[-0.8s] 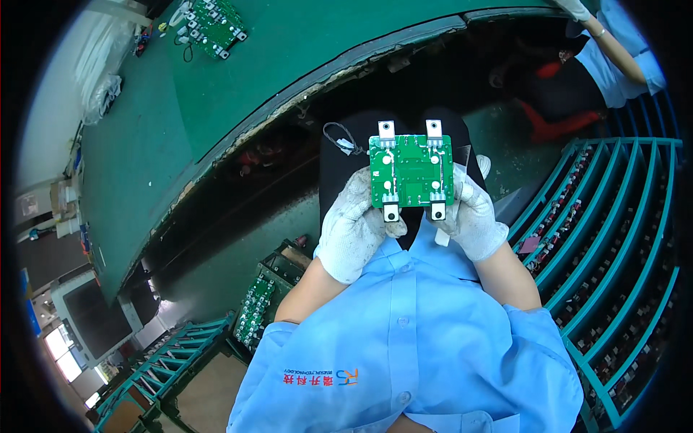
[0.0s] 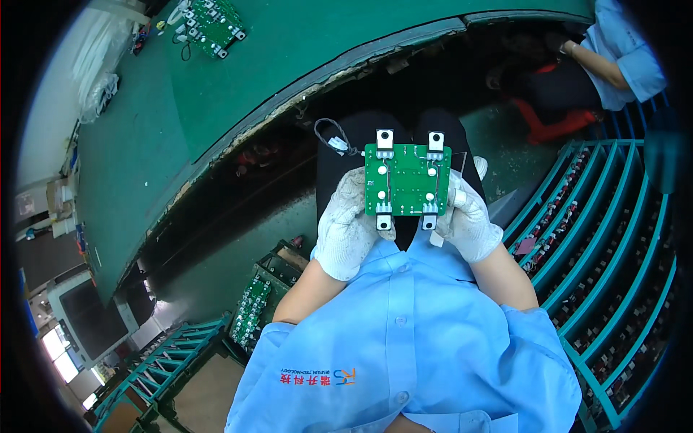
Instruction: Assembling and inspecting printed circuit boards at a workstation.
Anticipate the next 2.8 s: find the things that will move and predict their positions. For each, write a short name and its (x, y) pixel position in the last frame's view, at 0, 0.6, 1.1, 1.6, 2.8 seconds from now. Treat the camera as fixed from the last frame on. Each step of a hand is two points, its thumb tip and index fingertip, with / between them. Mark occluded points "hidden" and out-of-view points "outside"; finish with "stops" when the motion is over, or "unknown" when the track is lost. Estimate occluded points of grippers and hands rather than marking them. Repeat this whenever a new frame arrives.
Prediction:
green circuit board with four metal tabs and a cable: (407, 180) (381, 173) (279, 143) (288, 138) (307, 137)
thin flat metal blade tool: (462, 166) (432, 154) (344, 116) (296, 91) (264, 117)
left hand: (382, 197)/(384, 172) (339, 158)/(370, 164) (249, 149)/(267, 144) (256, 141)/(281, 137) (271, 150)/(285, 137)
right hand: (449, 189)/(422, 173) (413, 172)/(396, 174) (350, 122)/(353, 113) (305, 93)/(305, 84) (270, 108)/(267, 102)

